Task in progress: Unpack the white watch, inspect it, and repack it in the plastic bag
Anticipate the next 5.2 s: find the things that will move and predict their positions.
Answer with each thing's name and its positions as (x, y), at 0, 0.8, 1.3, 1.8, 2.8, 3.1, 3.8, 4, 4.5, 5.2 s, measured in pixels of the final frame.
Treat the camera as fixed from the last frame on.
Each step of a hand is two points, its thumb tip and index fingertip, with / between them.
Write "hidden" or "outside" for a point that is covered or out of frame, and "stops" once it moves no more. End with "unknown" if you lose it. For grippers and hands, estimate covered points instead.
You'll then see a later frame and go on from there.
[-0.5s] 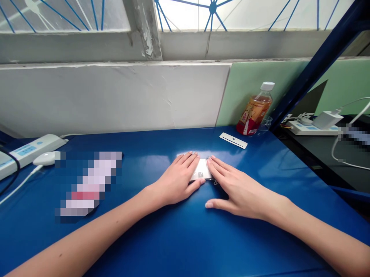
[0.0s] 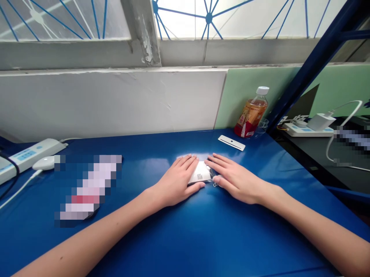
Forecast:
clear plastic bag with white card: (200, 172) (203, 166) (211, 179) (210, 182) (207, 178) (207, 179) stops
white wristwatch: hidden (208, 162) (212, 168) (210, 169) (207, 167) stops
left hand: (205, 185)/(200, 161) (189, 174)/(196, 151) (205, 185)/(201, 151) (208, 197)/(205, 162) (208, 199)/(199, 161) (208, 197)/(200, 160) stops
right hand: (212, 180)/(205, 162) (224, 161)/(220, 160) (218, 159)/(216, 163) (217, 167)/(212, 161) (217, 194)/(209, 155) (219, 198)/(210, 157) (219, 201)/(210, 160) (219, 201)/(211, 160) (221, 199)/(212, 159) (221, 198)/(211, 158)

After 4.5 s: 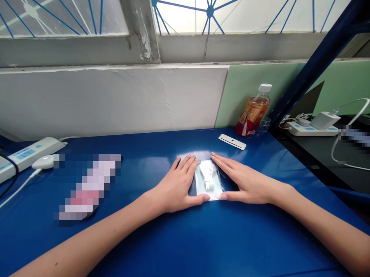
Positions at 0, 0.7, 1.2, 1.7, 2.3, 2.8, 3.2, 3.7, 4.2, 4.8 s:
clear plastic bag with white card: (208, 181) (208, 180) (206, 176) (203, 175) (202, 178) (201, 178) (202, 178) (201, 177) (201, 174) (207, 168)
white wristwatch: (207, 168) (207, 168) (207, 165) (208, 169) (211, 175) (211, 174) (211, 177) (210, 177) (209, 172) (219, 167)
right hand: (221, 199)/(212, 158) (221, 198)/(211, 158) (220, 181)/(211, 158) (221, 176)/(217, 170) (219, 182)/(212, 162) (219, 182)/(212, 160) (218, 188)/(212, 162) (220, 193)/(211, 162) (221, 186)/(209, 171) (225, 156)/(221, 156)

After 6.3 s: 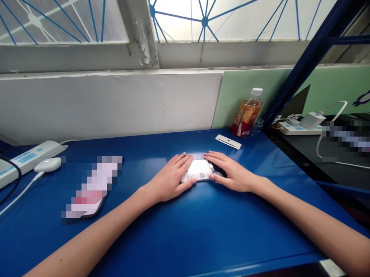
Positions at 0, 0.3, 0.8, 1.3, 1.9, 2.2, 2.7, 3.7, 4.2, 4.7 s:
white wristwatch: hidden hidden hidden hidden hidden hidden hidden (207, 168) (213, 167) (225, 161)
right hand: (210, 177)/(204, 159) (211, 172)/(201, 159) (207, 168)/(196, 158) (210, 167)/(196, 158) (213, 166)/(204, 163) (212, 166)/(204, 163) (212, 167)/(205, 163) (207, 172)/(204, 167) (214, 176)/(210, 164) (219, 166)/(218, 161)

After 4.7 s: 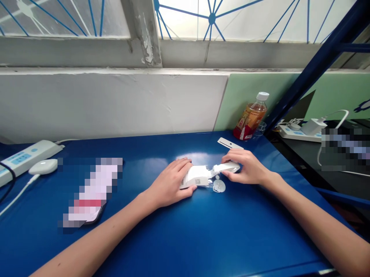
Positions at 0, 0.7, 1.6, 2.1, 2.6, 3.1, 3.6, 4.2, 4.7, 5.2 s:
clear plastic bag with white card: (197, 177) (196, 180) (191, 172) stops
white wristwatch: (229, 167) (200, 140) (196, 138) (195, 141) (195, 141) (197, 140) (198, 139) (199, 138) (200, 138) (193, 138)
left hand: (194, 187)/(195, 168) (198, 191)/(198, 165) (205, 161)/(213, 172) (203, 164)/(216, 176) (204, 165)/(217, 174) (204, 164)/(215, 173) (196, 159)/(216, 171) (195, 162)/(213, 170) (202, 162)/(207, 163) (203, 165)/(213, 169)
right hand: (223, 172)/(222, 167) (198, 132)/(188, 136) (196, 129)/(181, 135) (194, 133)/(177, 141) (194, 132)/(178, 142) (198, 130)/(180, 138) (202, 126)/(181, 137) (203, 129)/(183, 135) (198, 127)/(195, 132) (193, 138)/(180, 137)

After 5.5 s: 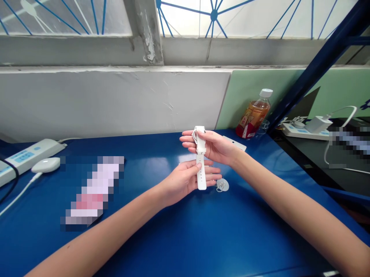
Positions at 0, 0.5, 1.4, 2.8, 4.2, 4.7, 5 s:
white wristwatch: (199, 136) (199, 138) (200, 136) (200, 143) (202, 149) (199, 147) (194, 142)
left hand: (205, 163)/(214, 164) (208, 166)/(218, 167) (204, 164)/(218, 166) (207, 159)/(210, 157) (209, 164)/(215, 169) (205, 160)/(208, 166) (200, 157)/(201, 158)
right hand: (196, 134)/(186, 134) (200, 128)/(185, 137) (207, 122)/(186, 134) (194, 131)/(186, 138) (210, 116)/(184, 132) (208, 115)/(185, 133) (215, 134)/(206, 135)

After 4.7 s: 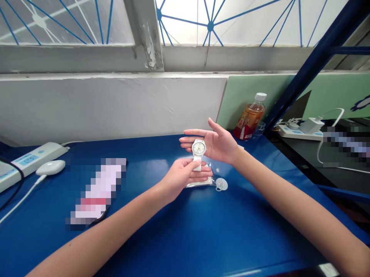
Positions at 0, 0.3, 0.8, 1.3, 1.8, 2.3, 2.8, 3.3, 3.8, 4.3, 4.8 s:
white wristwatch: (199, 148) (194, 144) (213, 164) (223, 162) (223, 163) (216, 168) (211, 170) (211, 170) hidden hidden hidden
left hand: (204, 160)/(207, 166) (200, 157)/(200, 159) (205, 172)/(211, 163) (207, 185)/(204, 163) (203, 180)/(202, 164) (203, 181)/(203, 165) (204, 182)/(203, 167) (203, 182)/(203, 167) (204, 182)/(203, 168) (201, 182)/(202, 166) (202, 183)/(201, 166)
right hand: (207, 118)/(186, 135) (213, 135)/(205, 136) (218, 162)/(214, 160) (222, 159)/(222, 159) (225, 161)/(224, 161) (223, 171)/(217, 164) (218, 173)/(210, 172) (226, 172)/(212, 165) (215, 184)/(210, 154) (220, 166)/(214, 158) (213, 181)/(204, 170)

